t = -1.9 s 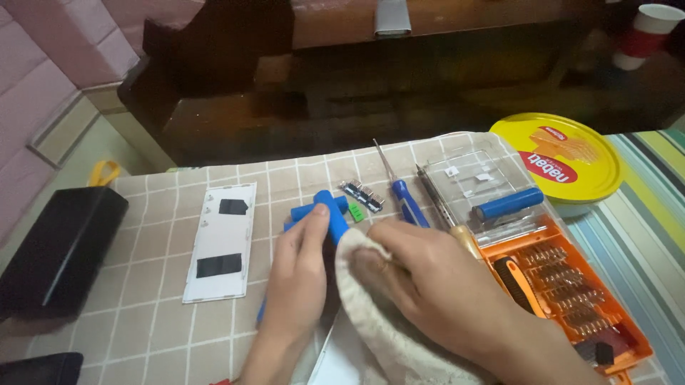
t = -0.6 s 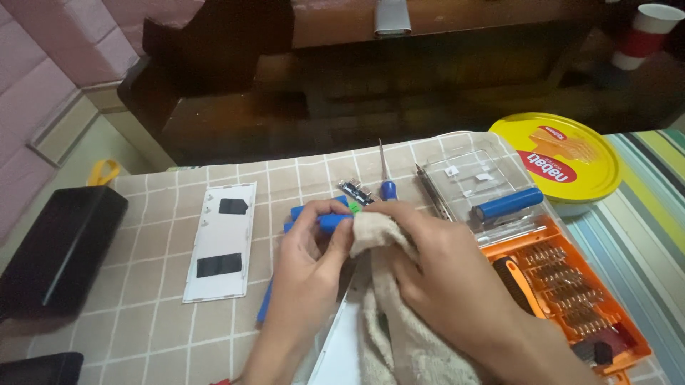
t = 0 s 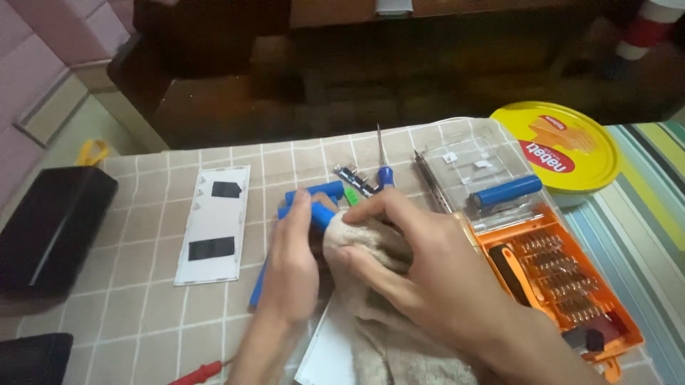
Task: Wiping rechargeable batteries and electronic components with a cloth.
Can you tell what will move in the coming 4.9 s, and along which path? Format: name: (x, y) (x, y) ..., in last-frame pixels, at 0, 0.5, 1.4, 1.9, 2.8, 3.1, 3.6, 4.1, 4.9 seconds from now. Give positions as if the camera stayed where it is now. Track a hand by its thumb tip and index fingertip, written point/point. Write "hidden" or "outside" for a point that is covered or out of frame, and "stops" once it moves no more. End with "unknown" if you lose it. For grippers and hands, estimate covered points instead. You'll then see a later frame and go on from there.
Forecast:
blue cylindrical battery: (322, 216) (327, 232) hidden hidden hidden hidden hidden hidden hidden
beige towel cloth: (383, 310) (391, 339) outside outside outside (403, 375) (408, 370) (410, 358) (402, 349)
left hand: (295, 198)/(341, 205) (310, 209)/(337, 227) (332, 233)/(350, 254) (335, 231)/(349, 264) (320, 227)/(346, 257) (313, 211)/(338, 245) (328, 204)/(338, 263) (331, 210)/(344, 255) (319, 211)/(342, 234)
right hand: (349, 262)/(353, 226) (350, 290)/(359, 246) (351, 294)/(336, 275) (357, 279)/(334, 275) (330, 274)/(324, 245) (330, 248)/(335, 212) (343, 238)/(335, 219) (345, 244)/(347, 213) (351, 241)/(335, 211)

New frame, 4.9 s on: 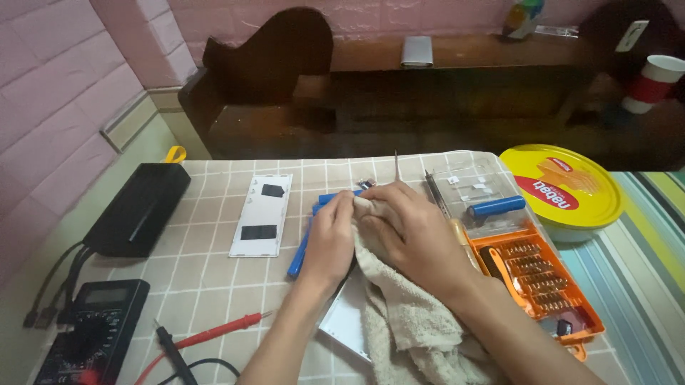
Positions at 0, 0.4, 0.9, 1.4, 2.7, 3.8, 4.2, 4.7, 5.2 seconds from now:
blue cylindrical battery: hidden hidden hidden (348, 196) (356, 195) (350, 197) (355, 202) (357, 209) (355, 203)
left hand: (350, 200)/(365, 220) (354, 197)/(367, 214) (351, 196)/(365, 230) (362, 193)/(368, 225) (367, 197)/(374, 233) (365, 199)/(370, 230) (373, 202)/(368, 238) (356, 198)/(366, 237) (373, 206)/(374, 230)
right hand: (372, 223)/(362, 200) (362, 228)/(375, 209) (375, 211)/(381, 220) (377, 206)/(384, 206) (377, 238)/(381, 226) (369, 230)/(376, 235) (367, 232)/(373, 235) (367, 232)/(375, 229) (376, 230)/(372, 217)

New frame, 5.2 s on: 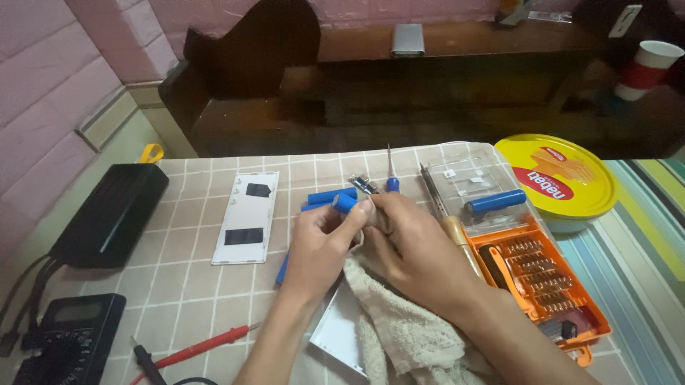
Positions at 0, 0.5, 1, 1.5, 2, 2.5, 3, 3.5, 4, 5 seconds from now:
left hand: (365, 207)/(366, 233) (361, 200)/(367, 234) (369, 208)/(366, 244) (354, 204)/(361, 235) (362, 206)/(364, 236) (336, 191)/(352, 239) (330, 192)/(352, 230) (334, 196)/(350, 234) (337, 196)/(341, 213) (353, 196)/(361, 240)
right hand: (368, 233)/(364, 219) (361, 234)/(380, 237) (370, 237)/(362, 213) (356, 243)/(367, 240) (358, 243)/(369, 242) (354, 235)/(368, 250) (344, 269)/(365, 247) (349, 259)/(358, 255) (354, 248)/(365, 263) (353, 235)/(366, 240)

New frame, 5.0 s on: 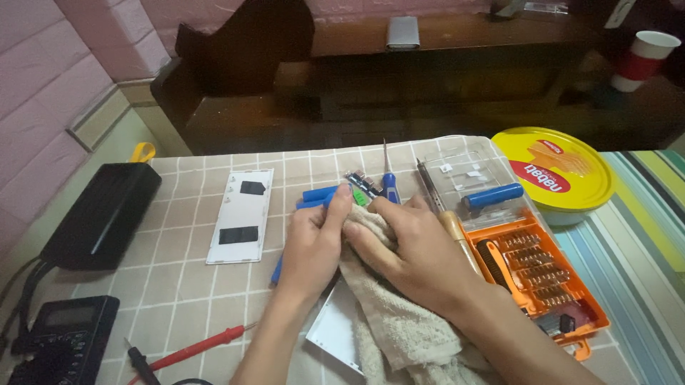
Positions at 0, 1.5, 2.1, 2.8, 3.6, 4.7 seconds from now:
left hand: (348, 193)/(357, 237) (370, 211)/(374, 220) (366, 209)/(369, 211) (364, 215)/(366, 209) (352, 196)/(362, 188) (331, 200)/(361, 190)
right hand: (349, 233)/(362, 237) (372, 203)/(381, 226) (373, 211)/(378, 190) (379, 218)/(369, 185) (374, 212)/(367, 191) (367, 212)/(371, 187)

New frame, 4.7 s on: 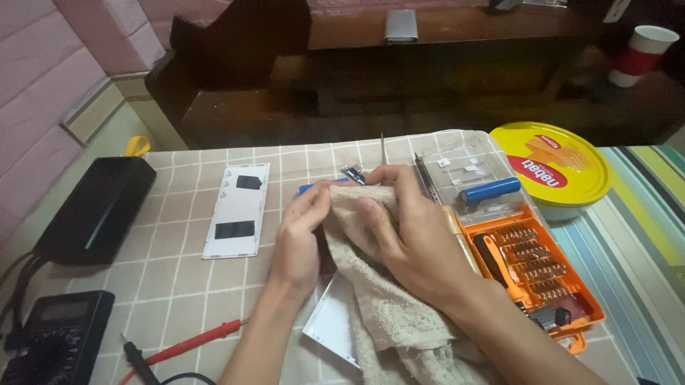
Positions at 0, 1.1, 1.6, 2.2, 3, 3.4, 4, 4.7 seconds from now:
left hand: (327, 194)/(358, 183) (319, 184)/(350, 193) (341, 207)/(358, 184) (346, 204)/(354, 174) (358, 201)/(367, 207) (371, 203)/(369, 200) (365, 206)/(371, 214) (311, 182)/(346, 187)
right hand: (364, 206)/(368, 181) (360, 210)/(366, 180) (363, 206)/(369, 191) (347, 230)/(343, 175) (351, 223)/(374, 204) (355, 226)/(370, 189) (353, 230)/(379, 213) (351, 230)/(339, 195)

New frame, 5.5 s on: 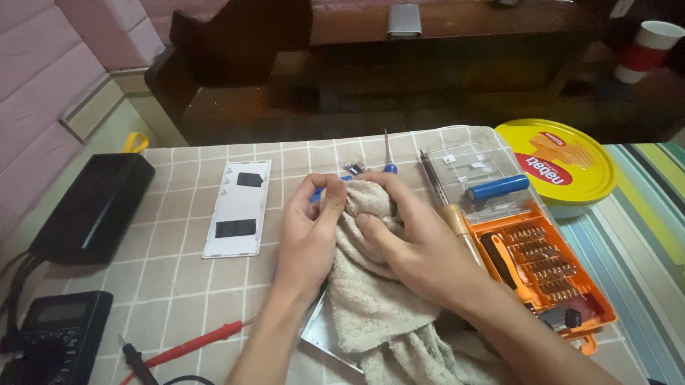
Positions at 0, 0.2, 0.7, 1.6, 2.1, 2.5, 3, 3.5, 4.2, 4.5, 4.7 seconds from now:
blue cylindrical battery: hidden hidden hidden hidden hidden hidden (314, 197) (313, 196) (333, 187) (342, 183) (348, 181)
left hand: (340, 184)/(351, 186) (347, 186)/(364, 187) (361, 201)/(363, 180) (353, 193)/(363, 194) (326, 189)/(357, 218) (338, 187)/(358, 201) (343, 199)/(338, 190) (350, 195)/(337, 191) (350, 194)/(367, 186) (335, 179)/(355, 157) (357, 191)/(374, 191)
right hand: (362, 222)/(355, 181) (371, 203)/(364, 188) (384, 199)/(371, 172) (367, 205)/(363, 179) (360, 218)/(355, 172) (364, 213)/(366, 183) (372, 218)/(370, 176) (375, 216)/(372, 182) (370, 221)/(369, 193) (376, 217)/(369, 183) (383, 216)/(373, 180)

